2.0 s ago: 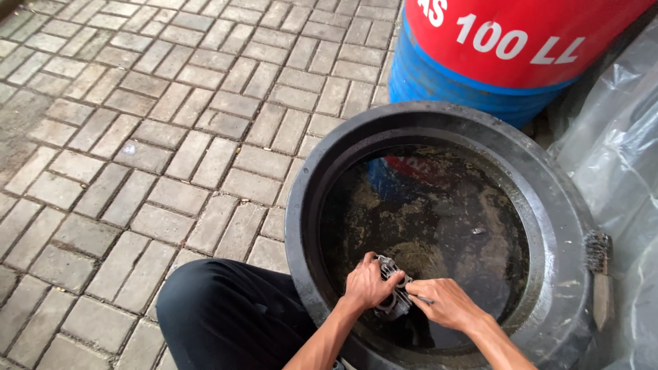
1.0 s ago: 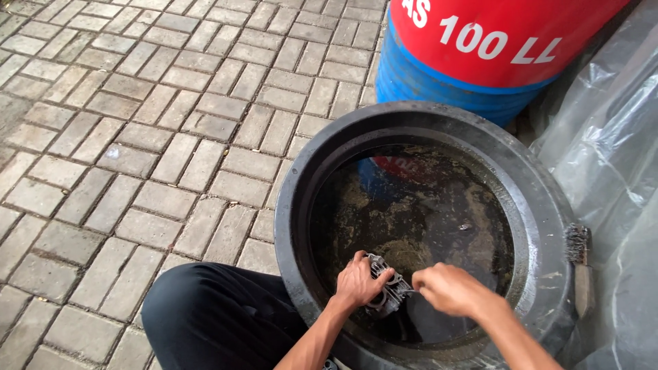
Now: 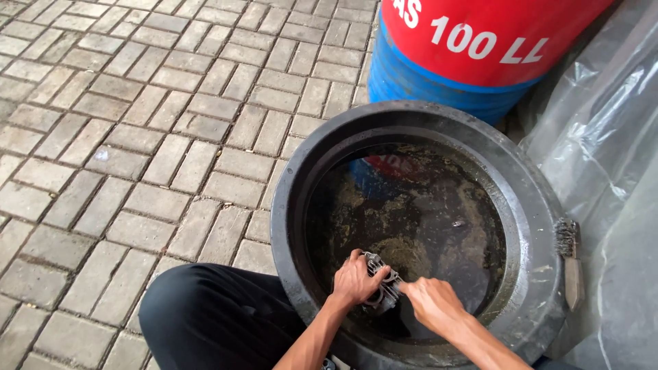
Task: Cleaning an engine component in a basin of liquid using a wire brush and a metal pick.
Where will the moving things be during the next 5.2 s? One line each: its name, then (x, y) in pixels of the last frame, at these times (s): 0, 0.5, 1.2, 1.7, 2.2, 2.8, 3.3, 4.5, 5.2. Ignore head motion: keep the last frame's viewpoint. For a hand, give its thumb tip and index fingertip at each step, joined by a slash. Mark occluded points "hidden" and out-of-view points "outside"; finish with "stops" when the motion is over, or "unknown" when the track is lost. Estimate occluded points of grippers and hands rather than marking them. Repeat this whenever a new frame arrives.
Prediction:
right hand: (420, 295)/(412, 296) (416, 300)/(407, 295) (402, 291)/(393, 288) (408, 295)/(401, 298) (414, 300)/(409, 303) (410, 299)/(405, 301) (413, 298)/(401, 293) (418, 303)/(409, 301) (400, 293)/(397, 284)

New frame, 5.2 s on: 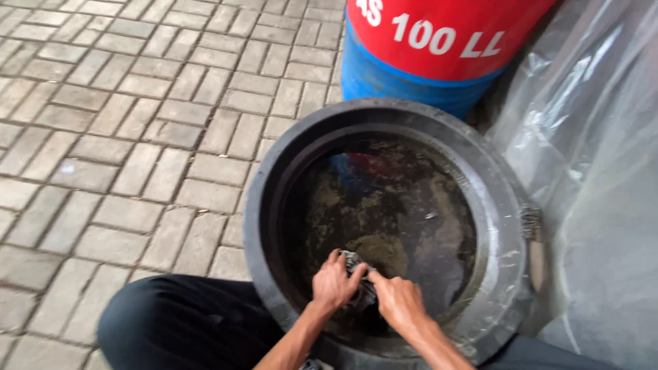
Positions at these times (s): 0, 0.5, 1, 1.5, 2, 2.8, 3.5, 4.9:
right hand: (379, 288)/(376, 279) (390, 288)/(382, 285) (389, 290)/(387, 290) (380, 289)/(381, 292) (382, 279)/(376, 274) (386, 280)/(382, 284) (380, 284)/(374, 282) (387, 299)/(381, 301)

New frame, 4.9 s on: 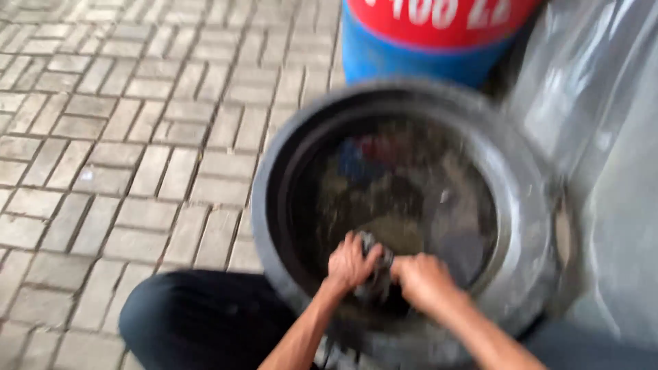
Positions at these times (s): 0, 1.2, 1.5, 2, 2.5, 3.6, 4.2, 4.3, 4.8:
thin metal pick tool: hidden (421, 285) (483, 256) (430, 235) hidden hidden hidden hidden (462, 252)
right hand: (408, 284)/(402, 286) (424, 298)/(414, 294) (483, 275)/(469, 276) (445, 230)/(437, 221) (446, 236)/(441, 224) (426, 260)/(422, 253) (409, 269)/(413, 274) (420, 262)/(412, 254) (441, 251)/(438, 248)

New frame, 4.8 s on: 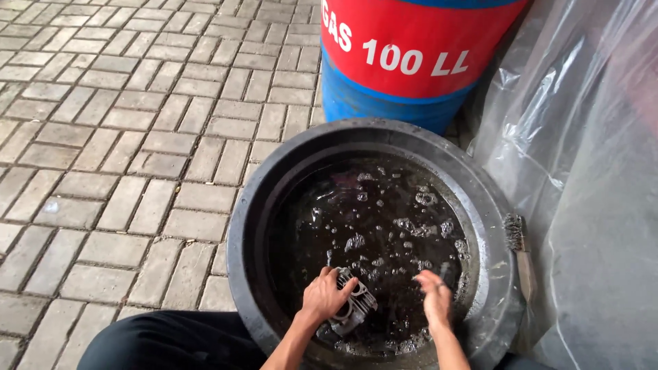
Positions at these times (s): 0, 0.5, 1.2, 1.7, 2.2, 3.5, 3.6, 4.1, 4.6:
finned metal cylinder head: (350, 302) (353, 300) (351, 297) (354, 296) (352, 297) (352, 298) (350, 301) (350, 305) (366, 274)
thin metal pick tool: (441, 280) (421, 291) (414, 276) (422, 294) (401, 281) (409, 281) (417, 303) (385, 294) hidden
left hand: (354, 280)/(334, 274) (355, 278)/(335, 274) (354, 277)/(335, 275) (355, 276)/(336, 277) (356, 277)/(338, 275) (360, 281)/(335, 277) (359, 283)/(333, 290) (359, 301)/(346, 282) (377, 311)/(372, 291)
right hand: (421, 279)/(418, 276) (411, 283)/(399, 283) (407, 272)/(392, 270) (413, 296)/(405, 294) (388, 282)/(375, 282) (395, 292)/(390, 295) (408, 314)/(399, 311) (378, 305)/(372, 309) (385, 274)/(379, 283)

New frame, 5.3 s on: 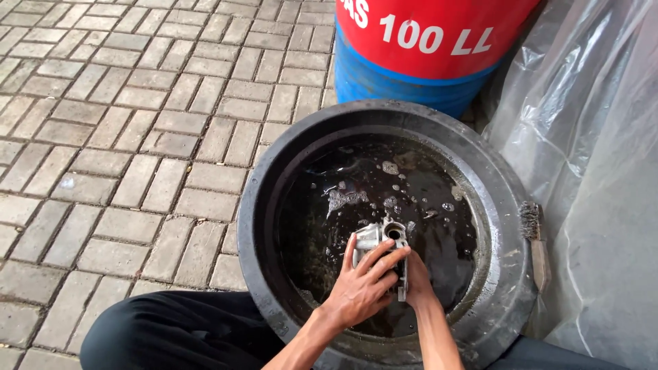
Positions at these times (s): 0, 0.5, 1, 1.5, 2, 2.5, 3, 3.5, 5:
finned metal cylinder head: (380, 257) (362, 277) (360, 286) (360, 281) (362, 280) (363, 280) (367, 280) stops
thin metal pick tool: hidden (386, 269) (382, 272) (403, 278) (409, 282) (403, 267) (390, 271) (385, 276) (388, 276)
left hand: (389, 297)/(390, 282) (370, 279)/(353, 267) (359, 275)/(343, 278) (357, 268)/(342, 271) (359, 268)/(343, 263) (362, 266)/(350, 266) (367, 267)/(350, 259) (367, 267)/(352, 263) (377, 273)/(362, 263)
right hand: (401, 253)/(390, 255) (386, 277)/(380, 285) (382, 279)/(373, 287) (407, 281)/(397, 286) (406, 288)/(405, 291) (413, 270)/(403, 268) (397, 276)/(389, 276) (397, 283)/(392, 279) (402, 287)/(402, 286)

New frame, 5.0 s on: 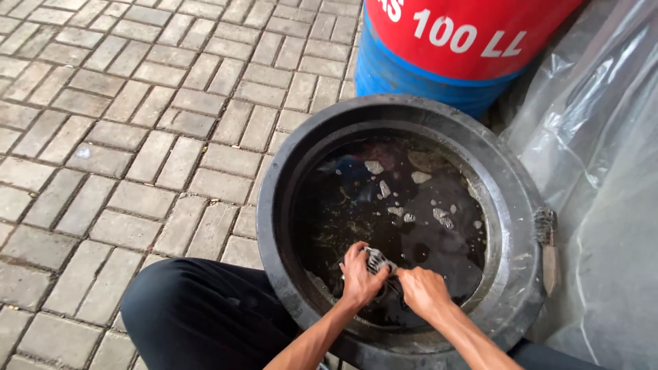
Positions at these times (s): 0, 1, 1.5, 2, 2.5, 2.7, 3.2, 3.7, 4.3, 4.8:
right hand: (410, 284)/(410, 282) (412, 296)/(409, 295) (407, 296)/(407, 300) (409, 301)/(406, 294) (405, 289)/(401, 282) (407, 290)/(401, 288) (403, 289)/(400, 294) (406, 290)/(400, 291) stops

